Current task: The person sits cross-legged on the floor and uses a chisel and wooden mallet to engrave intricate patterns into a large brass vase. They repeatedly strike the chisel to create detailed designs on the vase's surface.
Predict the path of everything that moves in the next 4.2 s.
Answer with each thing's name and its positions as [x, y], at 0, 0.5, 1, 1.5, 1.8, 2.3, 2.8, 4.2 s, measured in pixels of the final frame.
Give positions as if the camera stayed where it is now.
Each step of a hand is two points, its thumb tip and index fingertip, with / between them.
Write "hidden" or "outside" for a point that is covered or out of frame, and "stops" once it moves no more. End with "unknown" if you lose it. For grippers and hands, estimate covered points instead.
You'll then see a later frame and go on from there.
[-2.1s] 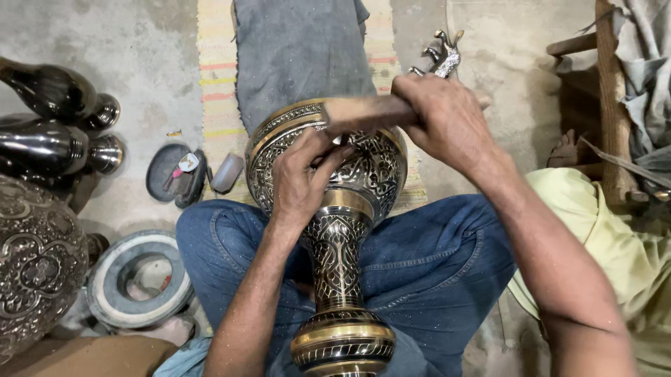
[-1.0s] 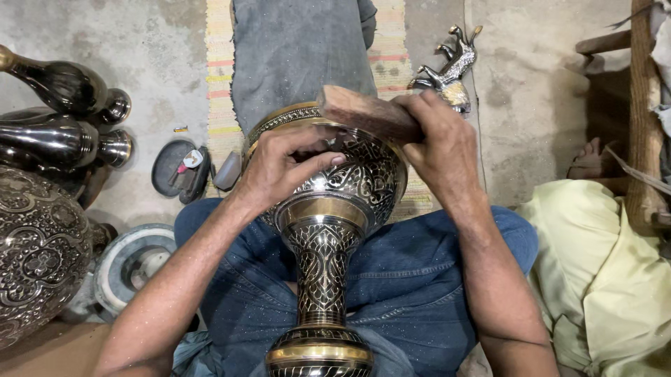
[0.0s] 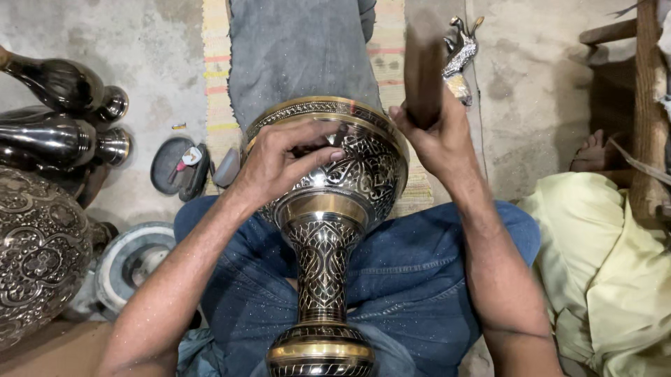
wooden mallet stick: [425, 79] [385, 116] [379, 120] [410, 86] [375, 123] [398, 105] [385, 107] [388, 131]
left hand: [335, 159]/[337, 131] [335, 158]/[339, 130] [336, 159]/[342, 132] [334, 155]/[340, 129] [335, 159]/[343, 142] [336, 156]/[345, 130] [335, 159]/[349, 132] [339, 167]/[350, 145]
right hand: [394, 116]/[411, 109] [401, 134]/[399, 110] [394, 126]/[402, 102] [385, 114]/[406, 82] [380, 115]/[392, 107] [393, 117]/[408, 94] [388, 131]/[390, 116] [402, 120]/[406, 109]

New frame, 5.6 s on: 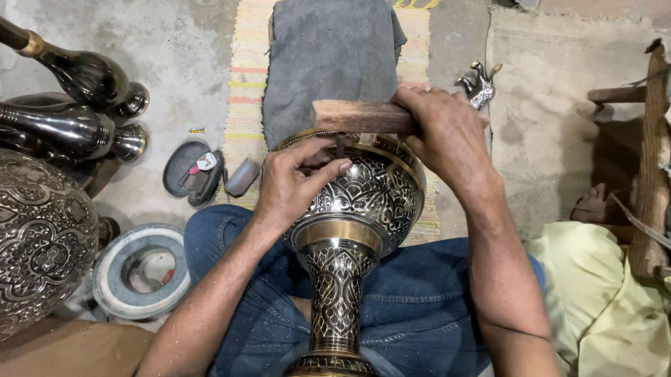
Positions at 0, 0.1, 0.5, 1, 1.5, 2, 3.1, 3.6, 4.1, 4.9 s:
wooden mallet stick: [384, 117] [387, 115] [389, 113] [390, 123] [399, 72] [407, 72] [389, 81] [372, 123] [371, 110] [367, 121]
right hand: [405, 138]/[401, 107] [409, 131]/[408, 107] [408, 119]/[405, 103] [419, 132]/[406, 108] [397, 114]/[394, 100] [388, 107]/[402, 79] [381, 130]/[388, 85] [401, 134]/[395, 113] [401, 124]/[399, 102] [391, 132]/[387, 103]

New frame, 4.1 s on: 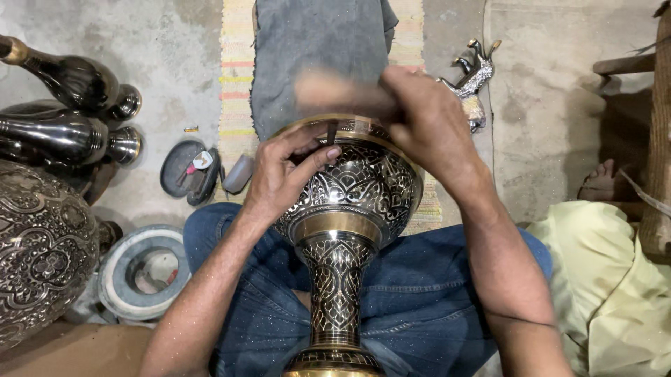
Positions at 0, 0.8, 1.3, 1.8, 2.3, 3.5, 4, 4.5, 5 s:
wooden mallet stick: [365, 97] [362, 109] [371, 79] [394, 63] [373, 75] [385, 100] [382, 105] [388, 68] [379, 89]
small steel chisel: [331, 134] [330, 138] [334, 133] [335, 131] [336, 128] [330, 124] [331, 130] [335, 121] [338, 118]
left hand: [337, 152]/[328, 124] [333, 154]/[329, 136] [331, 156]/[331, 128] [333, 154]/[335, 128] [333, 152]/[335, 128] [334, 142]/[328, 115] [335, 143]/[331, 119] [336, 142]/[335, 118] [340, 138]/[336, 114]
right hand: [397, 111]/[394, 88] [387, 119]/[381, 89] [386, 121]/[383, 89] [383, 112]/[387, 81] [393, 121]/[385, 98] [409, 115]/[401, 91] [411, 116]/[402, 93] [388, 105]/[399, 86] [403, 107]/[395, 84]

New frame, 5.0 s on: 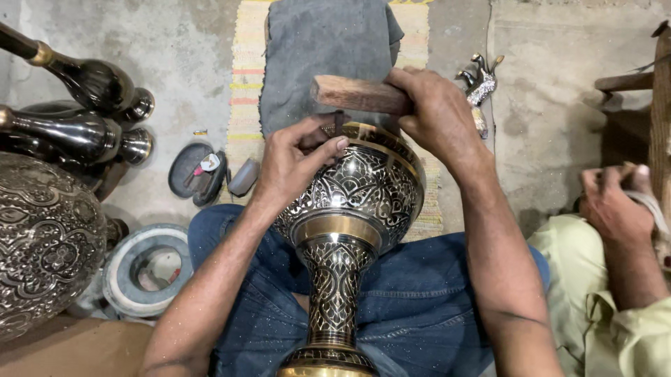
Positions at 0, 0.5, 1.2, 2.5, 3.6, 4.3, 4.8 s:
wooden mallet stick: [377, 97] [437, 53] [397, 64] [390, 69] [397, 98] [407, 110] [417, 91]
small steel chisel: [339, 125] [335, 124] [340, 124] [346, 122] [354, 127] stops
left hand: [340, 143]/[337, 120] [340, 144]/[338, 117] [343, 144]/[341, 117] [347, 144]/[342, 117] [355, 147]/[351, 120] stops
right hand: [401, 114]/[393, 92] [401, 72]/[414, 61] [391, 112]/[395, 75] [399, 124]/[401, 101] [403, 121]/[406, 95] [411, 121]/[410, 103] [413, 118]/[424, 99]

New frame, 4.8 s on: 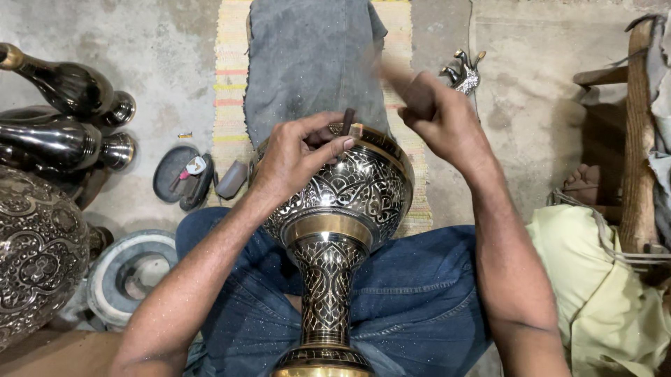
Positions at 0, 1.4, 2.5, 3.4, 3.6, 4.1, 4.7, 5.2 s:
wooden mallet stick: [409, 88] [414, 77] [420, 69] [423, 71] [421, 79] [406, 97] [413, 94] [406, 94]
right hand: [405, 116]/[416, 96] [401, 118]/[412, 70] [404, 115]/[417, 98] [403, 117]/[418, 107] [410, 107]/[419, 94] [422, 107]/[425, 98] [410, 116]/[417, 104] [397, 128]/[406, 112]

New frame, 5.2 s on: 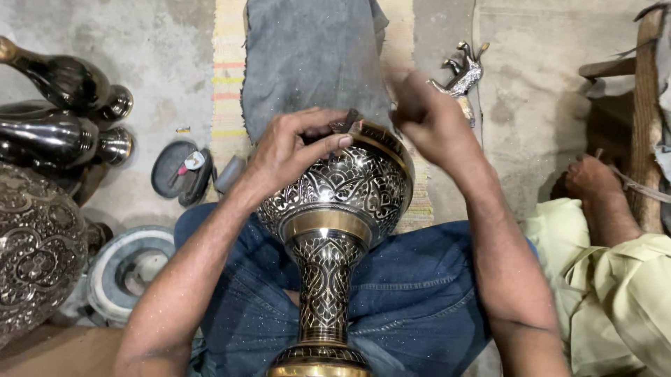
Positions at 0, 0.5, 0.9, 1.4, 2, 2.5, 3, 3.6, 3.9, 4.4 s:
wooden mallet stick: [404, 89] [389, 103] [386, 105] [416, 76] [403, 87] [388, 95] [387, 87] [384, 65] [384, 50] [388, 29]
small steel chisel: [349, 121] [348, 126] [347, 130] [350, 122] [349, 122] [342, 113] [323, 114] [324, 115] [326, 112] [329, 112]
left hand: [346, 143]/[349, 120] [348, 146]/[353, 121] [348, 146]/[349, 130] [346, 142]/[352, 118] [344, 143]/[352, 118] [341, 136]/[342, 109] [335, 130]/[324, 116] [334, 127]/[324, 120] [335, 128]/[327, 116] [337, 127]/[329, 115]
right hand: [396, 124]/[405, 107] [403, 112]/[405, 94] [405, 106]/[403, 96] [393, 106]/[407, 94] [406, 105]/[409, 94] [394, 114]/[393, 86] [397, 104]/[388, 71] [397, 72]/[391, 57] [396, 68]/[382, 33] [392, 67]/[392, 37]

